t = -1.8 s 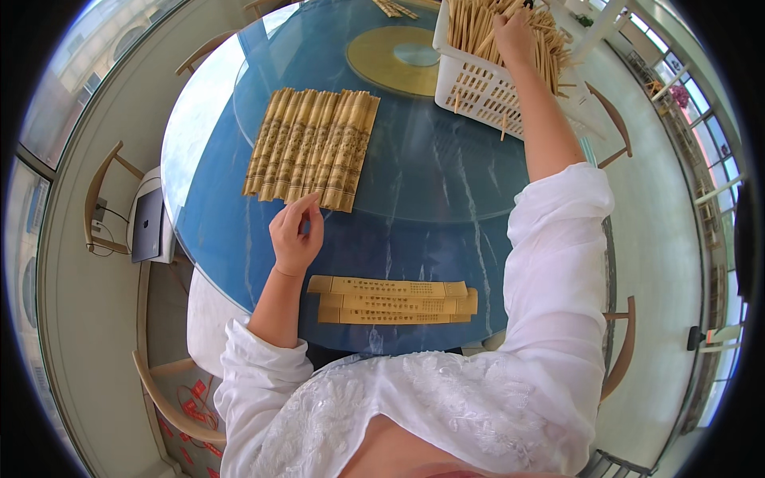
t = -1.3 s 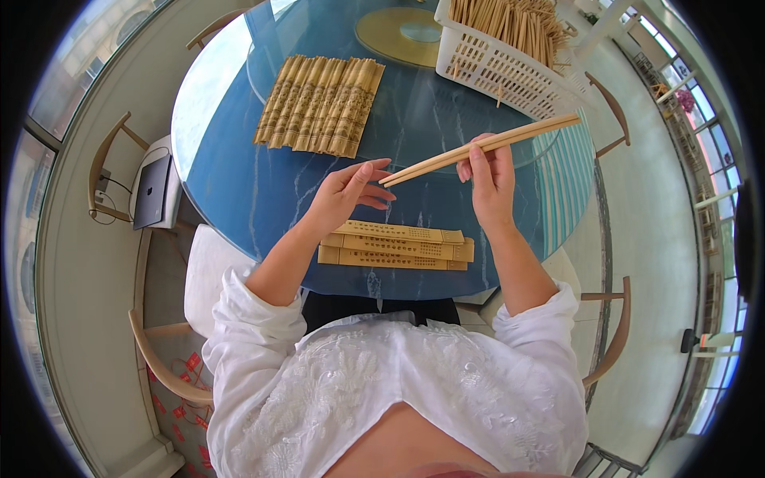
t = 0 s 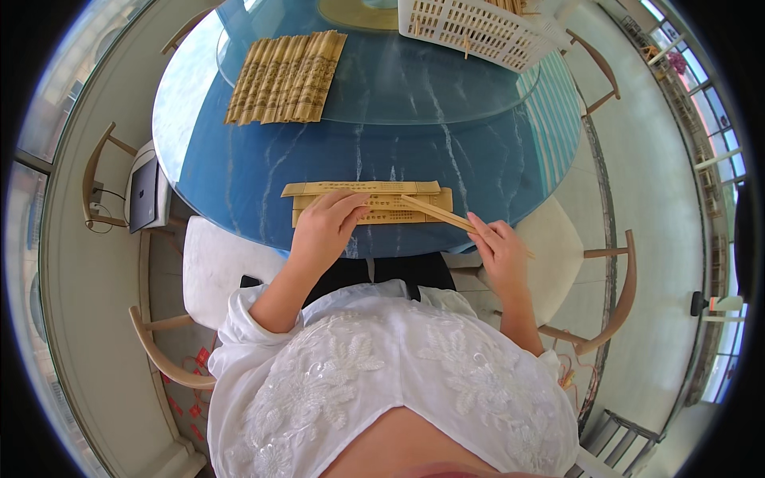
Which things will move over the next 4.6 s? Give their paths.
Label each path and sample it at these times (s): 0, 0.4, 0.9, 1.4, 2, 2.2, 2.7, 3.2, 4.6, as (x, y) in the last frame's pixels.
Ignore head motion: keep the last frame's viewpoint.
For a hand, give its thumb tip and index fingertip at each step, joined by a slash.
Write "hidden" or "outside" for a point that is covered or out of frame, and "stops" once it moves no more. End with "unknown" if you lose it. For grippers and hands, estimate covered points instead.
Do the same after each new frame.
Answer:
pair of wooden chopsticks: (464, 223) (463, 192) (475, 181) (420, 197) (431, 193) (431, 197) (435, 184) stops
printed tan paper chopstick sleeve: (361, 188) (360, 188) (354, 171) (355, 179) (357, 187) (363, 185) (366, 214) (344, 234) (340, 227)
left hand: (364, 212)/(365, 198) (348, 202)/(358, 185) (341, 182)/(346, 182) (343, 173)/(345, 171) (322, 193)/(315, 199) (394, 235)/(392, 227) (410, 239)/(419, 222) (403, 233)/(410, 224) (402, 226)/(403, 220)
right hand: (470, 237)/(470, 212) (473, 213)/(476, 191) (477, 200)/(482, 180) (425, 224)/(426, 202) (422, 225)/(421, 197) (430, 224)/(424, 199) (430, 218)/(423, 193) (421, 224)/(417, 202) (423, 220)/(419, 201)

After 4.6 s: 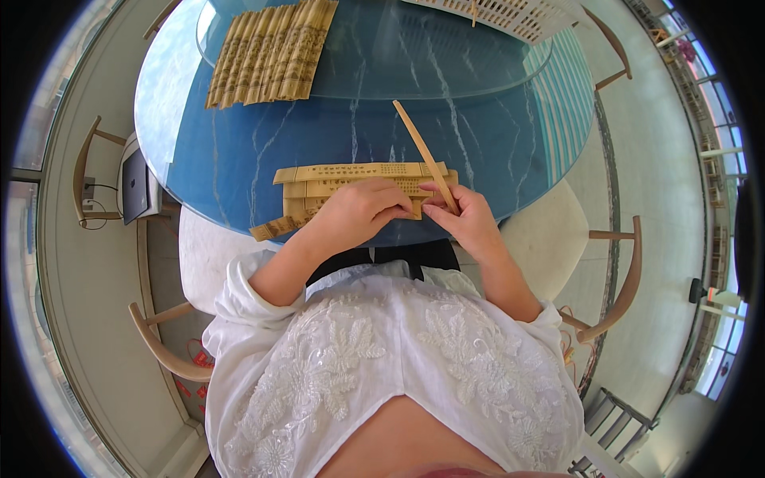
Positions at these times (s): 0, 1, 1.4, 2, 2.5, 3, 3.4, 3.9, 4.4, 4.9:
pair of wooden chopsticks: (435, 171) (485, 211) (484, 210) (475, 210) (461, 213) (443, 215) (427, 221) (405, 220) (364, 217) (350, 201)
printed tan paper chopstick sleeve: (335, 215) (327, 216) (328, 218) (325, 226) (333, 229) (334, 201) (330, 211) (319, 214) (273, 177) (275, 145)
left hand: (402, 214)/(404, 208) (396, 212)/(397, 207) (396, 219)/(403, 209) (393, 215)/(401, 200) (405, 213)/(414, 199) (378, 222)/(395, 221) (364, 220)/(378, 227) (330, 213)/(357, 187) (295, 192)/(308, 170) (321, 199)/(335, 194)
right hand: (425, 206)/(421, 185) (490, 219)/(479, 201) (486, 218)/(473, 202) (479, 219)/(465, 201) (463, 220)/(448, 204) (455, 224)/(448, 202) (434, 230)/(428, 206) (410, 233)/(406, 204) (431, 264)/(419, 257) (409, 269)/(396, 268)

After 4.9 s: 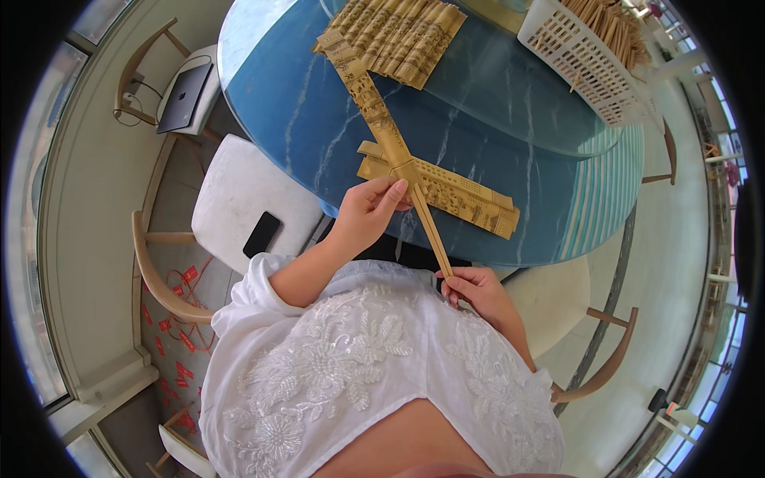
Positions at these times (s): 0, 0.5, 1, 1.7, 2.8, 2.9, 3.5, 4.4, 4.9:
printed tan paper chopstick sleeve: (377, 116) (397, 136) (407, 175) (417, 190) (421, 215) (425, 211) (471, 200) (393, 28) (420, 28)
left hand: (401, 184)/(411, 185) (416, 199)/(417, 211) (408, 199)/(409, 211) (414, 210)/(416, 223) (377, 164)/(383, 165) (375, 165)/(380, 167) (378, 199)/(383, 203) (352, 67)/(359, 69) (384, 58)/(390, 62)
right hand: (447, 280)/(434, 275) (450, 272)/(434, 270) (448, 279)/(434, 274) (440, 301)/(448, 246) (481, 285)/(481, 258) (488, 281)/(488, 257) (556, 214)/(552, 203) (527, 215)/(526, 208) (527, 215)/(526, 209)

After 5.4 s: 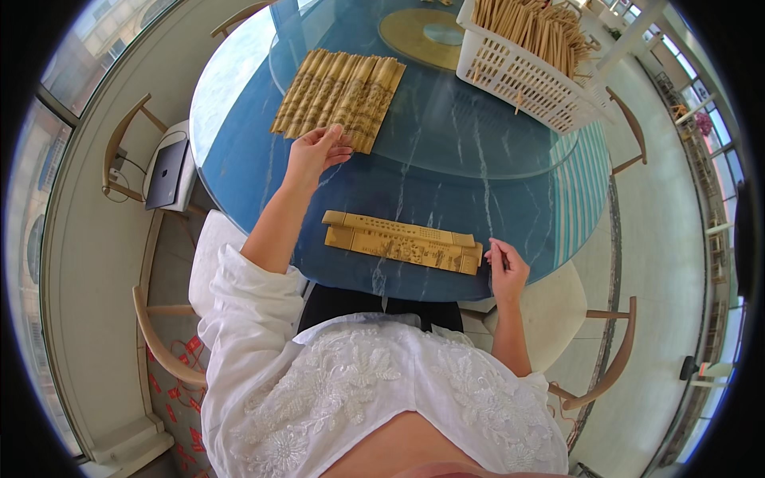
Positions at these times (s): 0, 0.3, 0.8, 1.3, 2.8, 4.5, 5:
left hand: (338, 126)/(336, 129) (341, 138)/(325, 123) (335, 140)/(333, 127) (340, 152)/(338, 135) (328, 136)/(334, 135) stops

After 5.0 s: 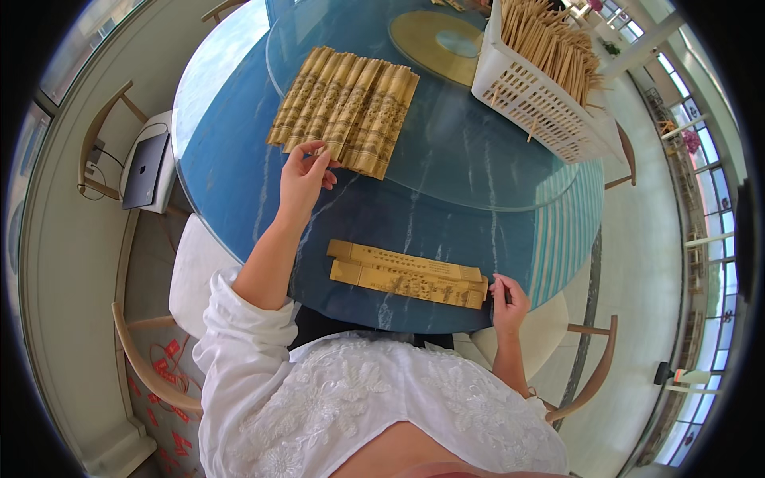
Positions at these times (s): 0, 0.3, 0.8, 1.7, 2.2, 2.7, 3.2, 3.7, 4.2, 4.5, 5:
pair of wooden chopsticks: hidden hidden hidden hidden (612, 120) (540, 217) (497, 247) (489, 304) (503, 314) (474, 323) (501, 307)
printed tan paper chopstick sleeve: (405, 262) (405, 262) (405, 262) (405, 262) (405, 262) (405, 262) (409, 261) (409, 263) (414, 260) (411, 275) (398, 296)
left hand: (327, 151)/(324, 144) (324, 149)/(323, 145) (320, 148)/(319, 144) (317, 153)/(316, 149) (315, 146)/(316, 142) (390, 270)/(398, 252) (392, 269)/(396, 258) (386, 284)/(394, 273) (380, 291)/(390, 271) (389, 262)/(400, 256) (391, 290)/(398, 286)
right hand: (498, 281)/(496, 276) (539, 227)/(540, 216) (554, 78)/(561, 81) (564, 74)/(566, 85) (614, 87)/(606, 90) (530, 225)/(534, 230) (484, 260)/(491, 247) (478, 305)/(480, 294) (478, 319)/(475, 321) (456, 335)/(456, 336) (473, 318)/(468, 315)

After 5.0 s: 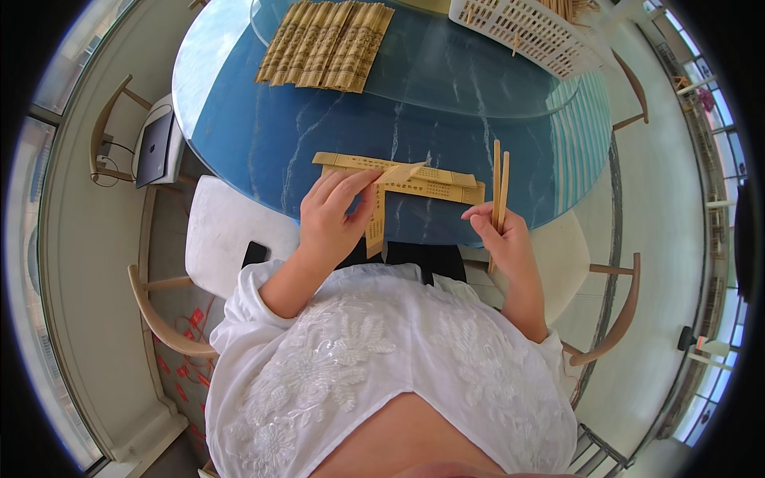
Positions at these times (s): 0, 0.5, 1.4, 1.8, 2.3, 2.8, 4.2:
pair of wooden chopsticks: (498, 207) (479, 192) (462, 188) (463, 188) (458, 187) (462, 186) (495, 208)
printed tan paper chopstick sleeve: (379, 188) (383, 200) (353, 189) (357, 191) (356, 192) (355, 191) (340, 189)
left hand: (371, 183)/(376, 175) (372, 208)/(389, 201) (415, 222)/(428, 211) (415, 216)/(429, 210) (420, 215)/(427, 209) (422, 210)/(425, 201) (414, 187)/(415, 182)
right hand: (468, 218)/(465, 219) (442, 212)/(439, 213) (439, 209)/(435, 211) (439, 208)/(436, 208) (435, 210)/(434, 209) (437, 208)/(437, 211) (486, 211)/(487, 192)

